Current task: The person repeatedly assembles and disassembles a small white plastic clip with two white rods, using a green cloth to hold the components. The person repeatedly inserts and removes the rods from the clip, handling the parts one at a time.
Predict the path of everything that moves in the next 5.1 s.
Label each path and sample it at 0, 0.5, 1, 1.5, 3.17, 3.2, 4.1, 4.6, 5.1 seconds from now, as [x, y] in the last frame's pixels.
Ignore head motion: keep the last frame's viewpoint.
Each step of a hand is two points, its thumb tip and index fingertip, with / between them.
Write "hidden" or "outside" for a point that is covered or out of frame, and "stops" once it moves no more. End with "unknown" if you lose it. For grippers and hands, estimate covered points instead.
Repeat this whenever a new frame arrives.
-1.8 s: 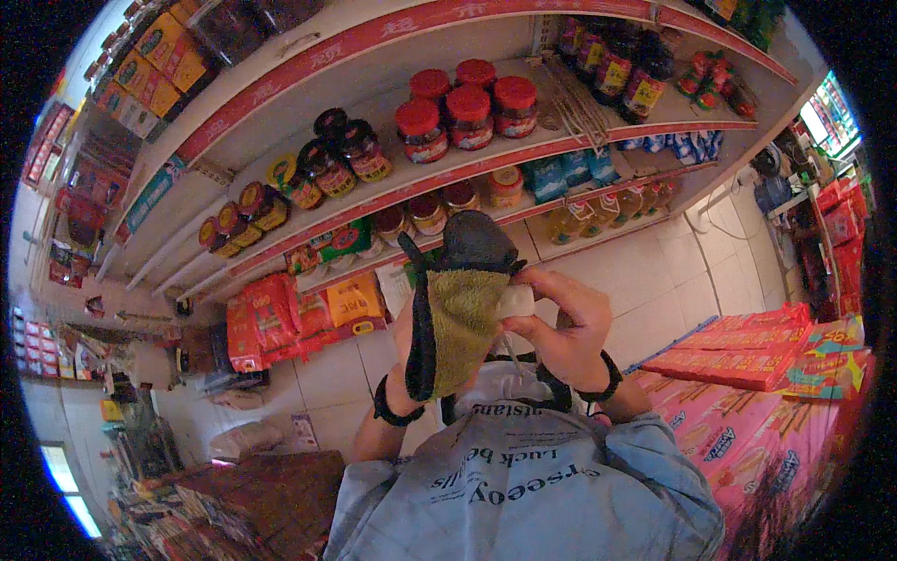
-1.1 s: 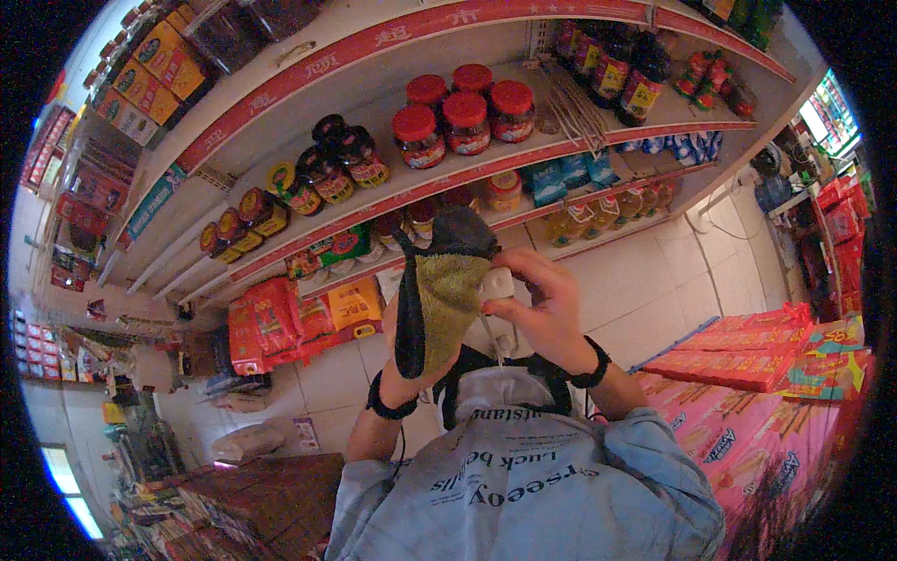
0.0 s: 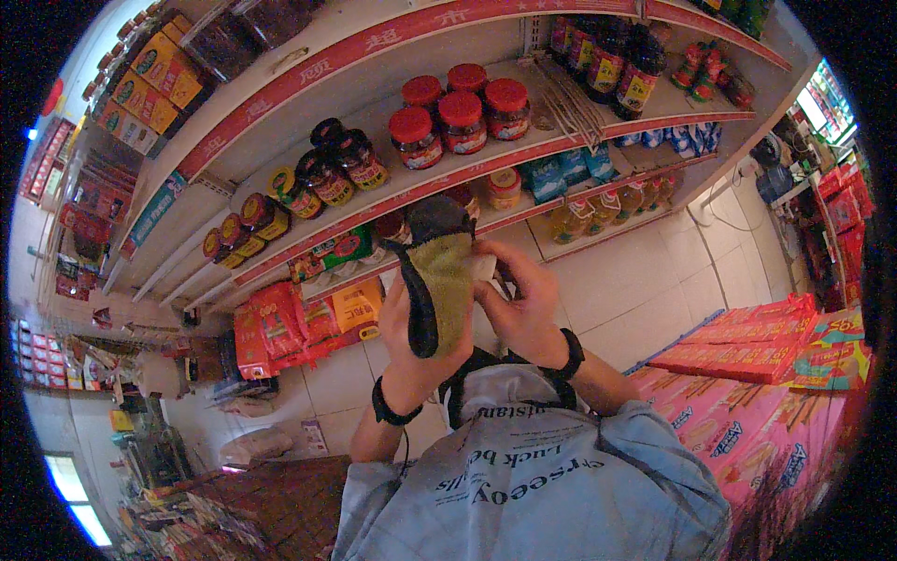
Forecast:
green and dark grey cloth: [437, 273] [437, 274] [441, 274] [439, 279] [440, 343] [445, 348] [432, 335] [496, 349] [450, 333]
white double-rod shelf hook: [482, 268] [481, 263] [482, 258] [483, 261] [517, 334] [518, 339] [533, 342] [552, 326] [550, 309]
left hand: [461, 299]/[458, 273] [457, 301]/[454, 276] [457, 305]/[455, 276] [456, 313]/[451, 285] [447, 365]/[440, 325] [448, 363]/[444, 322] [453, 363]/[446, 332] [487, 372]/[483, 335] [481, 375]/[461, 332]
right hand: [469, 283]/[481, 244] [465, 278]/[478, 238] [464, 277]/[478, 233] [474, 274]/[480, 236] [527, 360]/[525, 295] [525, 365]/[526, 298] [542, 369]/[537, 302] [526, 344]/[545, 293] [540, 324]/[551, 274]

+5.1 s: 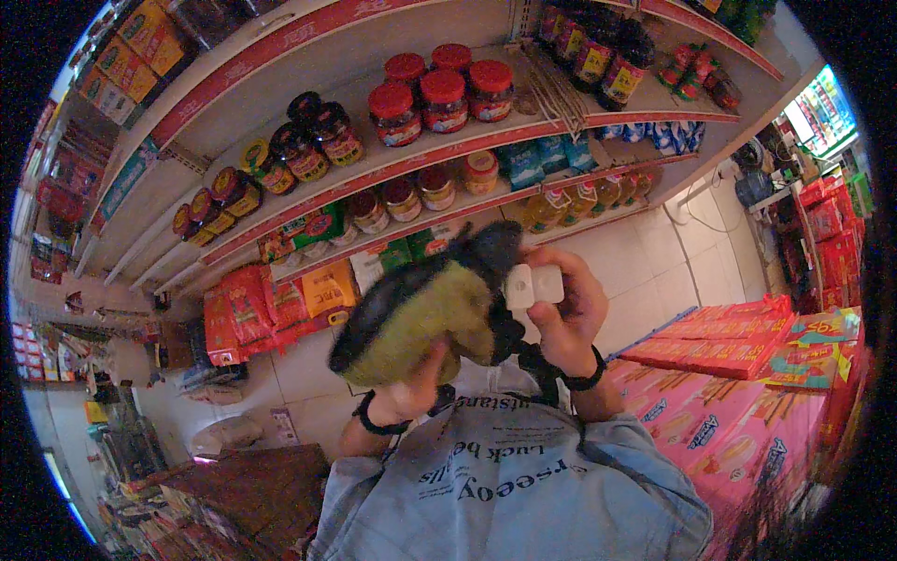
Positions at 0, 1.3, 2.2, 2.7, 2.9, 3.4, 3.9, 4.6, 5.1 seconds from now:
green and dark grey cloth: [425, 309] [403, 288] [426, 276] [433, 268] [397, 262] [379, 266] [385, 278] [437, 300] [430, 290]
white double-rod shelf hook: [530, 286] [528, 267] [493, 251] [503, 211] [512, 241] [510, 264] [508, 265] [459, 287] [461, 275]
left hand: [456, 354]/[436, 306] [412, 311]/[383, 282] [452, 286]/[437, 257] [453, 290]/[437, 261] [401, 300]/[385, 266] [374, 282]/[352, 261] [369, 249]/[373, 236] [422, 262]/[441, 258] [404, 273]/[433, 260]
right hand: [520, 301]/[532, 250] [562, 270]/[535, 223] [487, 260]/[502, 226] [504, 223]/[513, 198] [563, 204]/[553, 177] [588, 197]/[552, 171] [586, 169]/[551, 155] [520, 182]/[487, 173] [513, 175]/[483, 170]

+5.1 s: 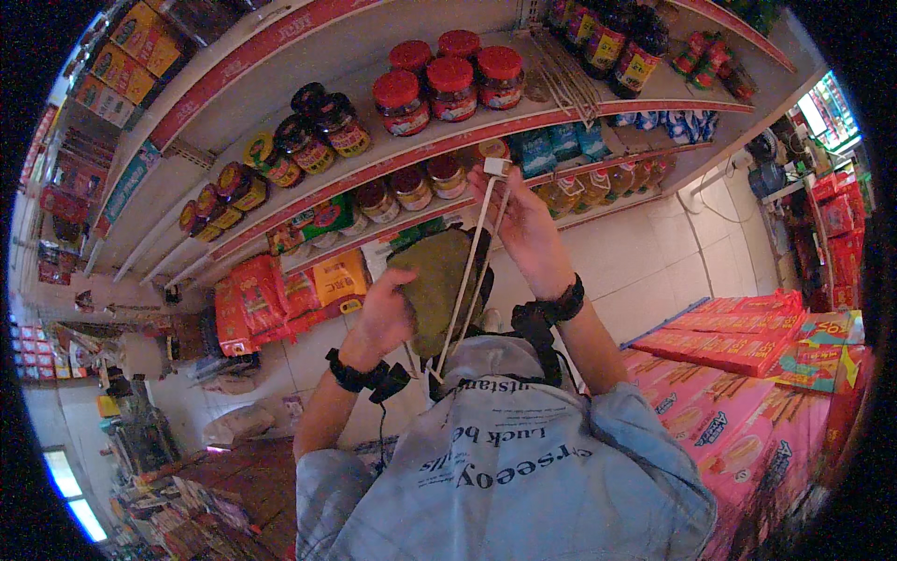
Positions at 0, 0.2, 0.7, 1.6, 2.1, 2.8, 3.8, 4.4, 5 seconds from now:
green and dark grey cloth: [439, 285] [438, 282] [447, 295] [422, 310] [426, 325] [435, 323] [448, 344] [403, 316] [396, 330]
white double-rod shelf hook: [471, 269] [468, 265] [458, 250] [483, 287] [485, 306] [498, 306] [478, 322] [465, 308] [463, 321]
left hand: [413, 267]/[443, 253] [415, 268]/[448, 250] [448, 294]/[451, 263] [433, 343]/[457, 295] [434, 359]/[461, 318] [444, 356]/[472, 315] [445, 362]/[465, 331] [390, 298]/[404, 293] [377, 313]/[397, 309]
right hand: [523, 166]/[493, 161] [513, 163]/[485, 157] [490, 176]/[451, 172] [522, 237]/[514, 247] [502, 305]/[513, 278] [533, 250]/[531, 291] [502, 294]/[504, 280] [526, 219]/[523, 232] [508, 219]/[507, 233]

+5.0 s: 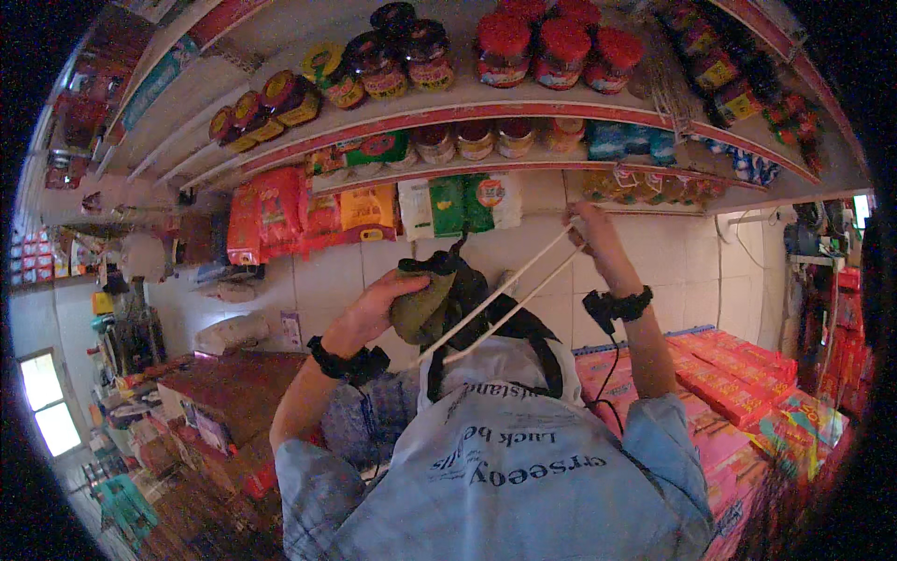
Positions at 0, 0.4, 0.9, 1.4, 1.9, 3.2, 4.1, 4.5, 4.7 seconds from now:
green and dark grey cloth: [439, 295] [446, 224] [404, 188] [412, 191] [414, 201] [338, 179] [377, 193] [357, 200] [318, 189]
white double-rod shelf hook: [502, 295] [473, 249] [480, 203] [384, 237] [402, 199] [388, 171] [419, 156] [391, 175] [397, 198]
left hand: [424, 274]/[443, 272] [429, 186]/[454, 190] [347, 172]/[384, 157] [349, 185]/[393, 163] [354, 190]/[392, 171] [295, 173]/[324, 148] [367, 239]/[366, 231] [330, 217]/[339, 208] [294, 201]/[299, 181]
right hand: [575, 206]/[569, 219] [542, 142]/[535, 154] [607, 137]/[590, 148] [512, 220]/[495, 226] [514, 215]/[509, 212] [458, 237]/[451, 243] [449, 287]/[451, 272] [437, 299]/[436, 289] [452, 306]/[450, 298]

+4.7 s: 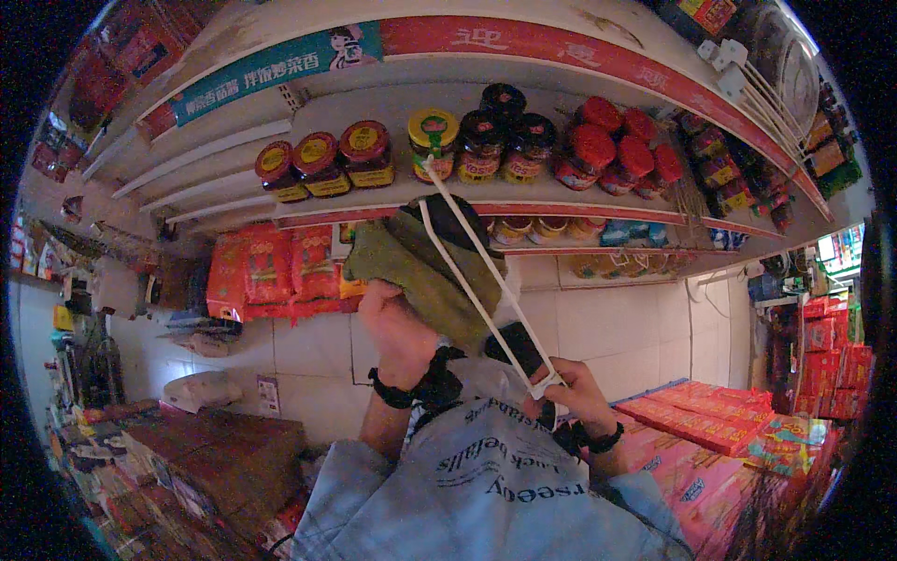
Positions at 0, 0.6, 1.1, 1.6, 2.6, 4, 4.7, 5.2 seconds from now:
green and dark grey cloth: [428, 269] [412, 257] [412, 246] [425, 241] [454, 252] [424, 243] [436, 261] [418, 251]
white double-rod shelf hook: [484, 283] [482, 287] [484, 275] [487, 277] [488, 269] [468, 282] [451, 242] [466, 283]
left hand: [395, 278]/[403, 256] [362, 248]/[387, 220] [367, 246]/[380, 216] [390, 231]/[407, 208] [440, 239]/[461, 220] [371, 219]/[397, 195] [433, 257]/[431, 222] [362, 226]/[396, 194]
right hand: [544, 387]/[536, 380] [564, 370]/[541, 376] [555, 369]/[535, 371] [568, 366]/[543, 364] [534, 362]/[539, 365] [596, 362]/[571, 381] [617, 342]/[559, 361] [602, 377]/[585, 396]

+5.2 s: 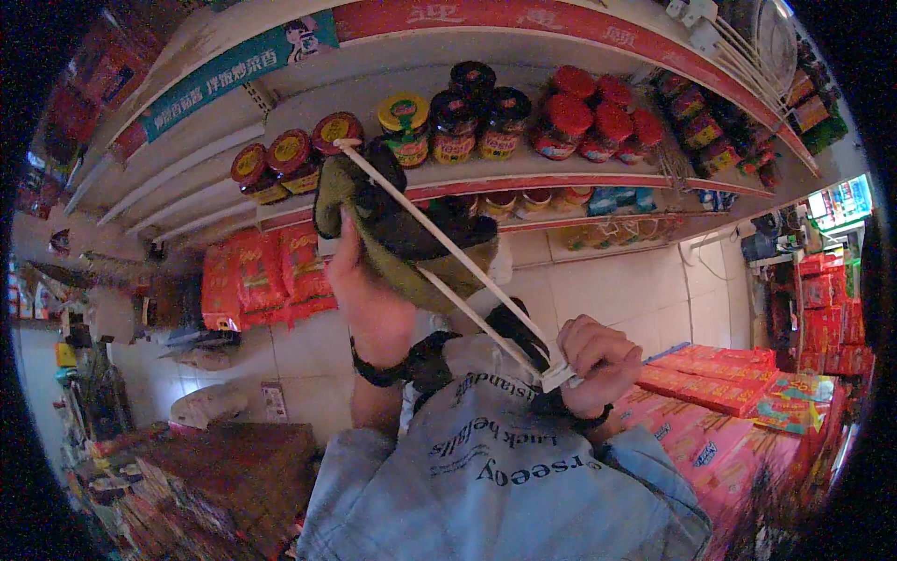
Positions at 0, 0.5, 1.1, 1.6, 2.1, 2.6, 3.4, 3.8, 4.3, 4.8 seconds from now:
green and dark grey cloth: [399, 236] [486, 257] [491, 240] [463, 219] [440, 213] [507, 278] [458, 274] [468, 304] [473, 239] [470, 180]
white double-rod shelf hook: [451, 264] [459, 187] [493, 192] [491, 232] [434, 232] [531, 177] [440, 189] [423, 204] [481, 174] [488, 173]
left hand: [340, 217]/[371, 182] [464, 257]/[492, 235] [469, 239]/[484, 215] [447, 234]/[453, 198] [442, 218]/[410, 175] [494, 345]/[491, 296] [470, 330]/[463, 298] [490, 337]/[478, 303] [452, 243]/[456, 220] [476, 214]/[465, 182]
right hand: [599, 346]/[584, 367] [632, 324]/[580, 331] [651, 329]/[592, 345] [638, 342]/[600, 353] [545, 368]/[542, 343] [532, 374]/[525, 359] [553, 349]/[534, 360] [552, 343]/[539, 358] [553, 338]/[531, 342] [553, 323]/[537, 327]

